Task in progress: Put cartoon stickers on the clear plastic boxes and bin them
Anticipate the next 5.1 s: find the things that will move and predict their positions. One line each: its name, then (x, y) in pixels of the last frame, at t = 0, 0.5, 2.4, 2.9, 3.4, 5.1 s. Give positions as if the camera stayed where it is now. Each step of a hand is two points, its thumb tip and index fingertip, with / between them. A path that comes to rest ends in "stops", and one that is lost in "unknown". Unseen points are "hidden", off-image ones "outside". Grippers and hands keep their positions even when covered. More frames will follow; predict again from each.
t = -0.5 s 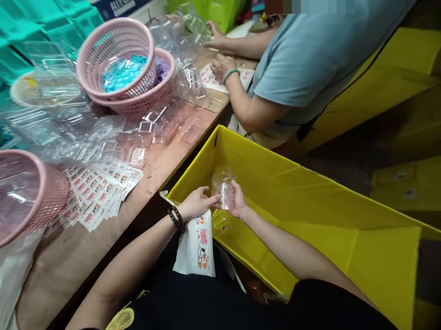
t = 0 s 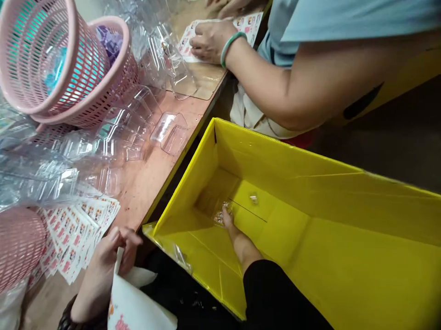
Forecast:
sticker strip with white backing: (136, 303) (128, 256) outside outside outside outside
clear plastic box: (212, 213) (193, 214) hidden hidden hidden hidden
clear plastic box: hidden hidden outside outside outside (57, 215)
left hand: (122, 225)/(134, 244) (54, 226)/(83, 248) outside unknown

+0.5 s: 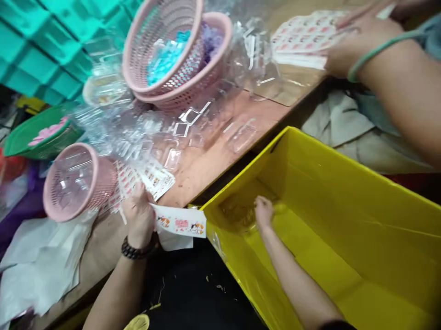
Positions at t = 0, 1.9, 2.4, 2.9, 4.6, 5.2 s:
sticker strip with white backing: (178, 225) (80, 311) (75, 318) (68, 326) (104, 296) (116, 280)
clear plastic box: hidden (76, 179) (43, 230) (21, 259) (159, 176) hidden
left hand: (139, 182)/(149, 205) (43, 287)/(64, 288) unknown

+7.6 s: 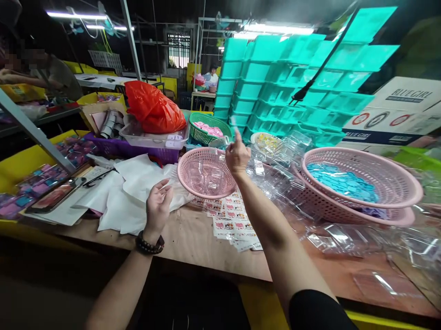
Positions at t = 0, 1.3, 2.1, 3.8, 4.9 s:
clear plastic box: (222, 148) (212, 216) (218, 214) outside hidden
cartoon sticker sheet: hidden hidden hidden (334, 273) (230, 267)
left hand: (173, 187)/(169, 180) (197, 201)/(198, 197) (205, 207)/(200, 197) outside (217, 243)/(217, 238)
right hand: (231, 146)/(237, 129) (215, 207)/(221, 212) (212, 204)/(220, 213) (364, 326)/(352, 312) (235, 263)/(236, 243)

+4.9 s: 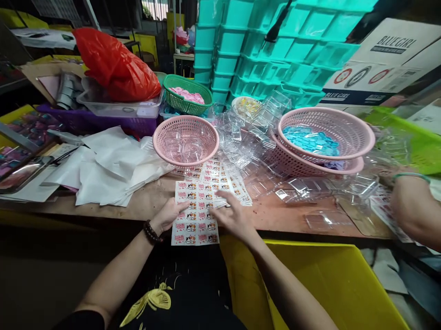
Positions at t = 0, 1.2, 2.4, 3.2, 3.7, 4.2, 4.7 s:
cartoon sticker sheet: (195, 213) (201, 223) (212, 217) (221, 200) (217, 192) (214, 198) (214, 198)
clear plastic box: hidden hidden hidden hidden (271, 144) (218, 165) (211, 173)
left hand: (194, 202)/(196, 198) (205, 206)/(203, 209) (214, 192)/(201, 196) (207, 204)/(209, 190) (232, 176)/(230, 172) (207, 158)/(214, 158) (201, 163)/(207, 163)
right hand: (208, 214)/(211, 200) (209, 205)/(212, 211) (217, 200)/(207, 195) (278, 157)/(298, 130) (279, 144)/(287, 124) (235, 181)/(253, 156) (221, 186)/(224, 189)

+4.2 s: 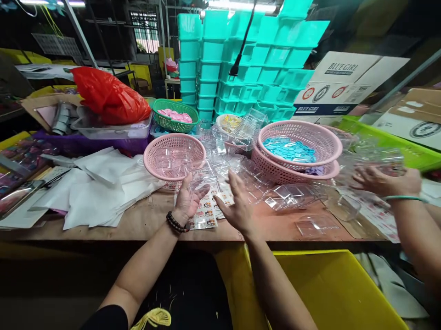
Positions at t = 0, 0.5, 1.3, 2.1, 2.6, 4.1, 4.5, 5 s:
cartoon sticker sheet: (201, 211) (201, 211) (201, 211) (201, 211) (195, 207) (224, 218) (203, 244) (189, 246)
clear plastic box: (202, 179) (194, 187) (192, 184) (173, 204) (148, 208) hidden (179, 205) (179, 205)
left hand: (193, 173)/(200, 172) (187, 177)/(193, 176) (185, 178)/(187, 175) (161, 195)/(181, 192) (130, 201)/(151, 193) unknown
right hand: (219, 192)/(231, 169) (203, 198)/(208, 201) (197, 197)/(211, 198) (165, 231)/(166, 195) (194, 192)/(202, 181) (231, 200)/(234, 204) (205, 221)/(212, 231) (196, 228)/(194, 228)

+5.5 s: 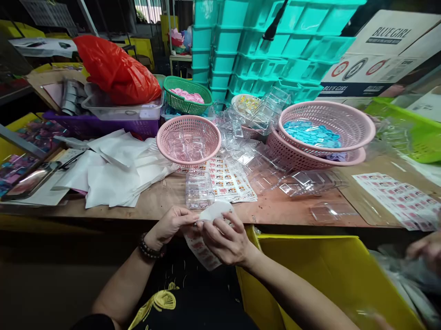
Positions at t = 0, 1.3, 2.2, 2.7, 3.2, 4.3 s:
cartoon sticker sheet: (208, 238) (179, 231) (182, 208) (184, 207) (187, 232) (193, 213)
clear plastic box: (200, 192) (198, 187) (193, 176) (193, 176) (193, 176) (199, 183)
left hand: (200, 215)/(199, 227) (188, 196)/(193, 182) (178, 195)/(179, 193) (187, 210)/(179, 189) (190, 214)/(187, 214) (189, 208)/(187, 206)
right hand: (206, 234)/(194, 236) (197, 179)/(206, 185) (191, 198)/(192, 181) (195, 203)/(198, 204) (201, 208)/(202, 203) (194, 171)/(205, 171)

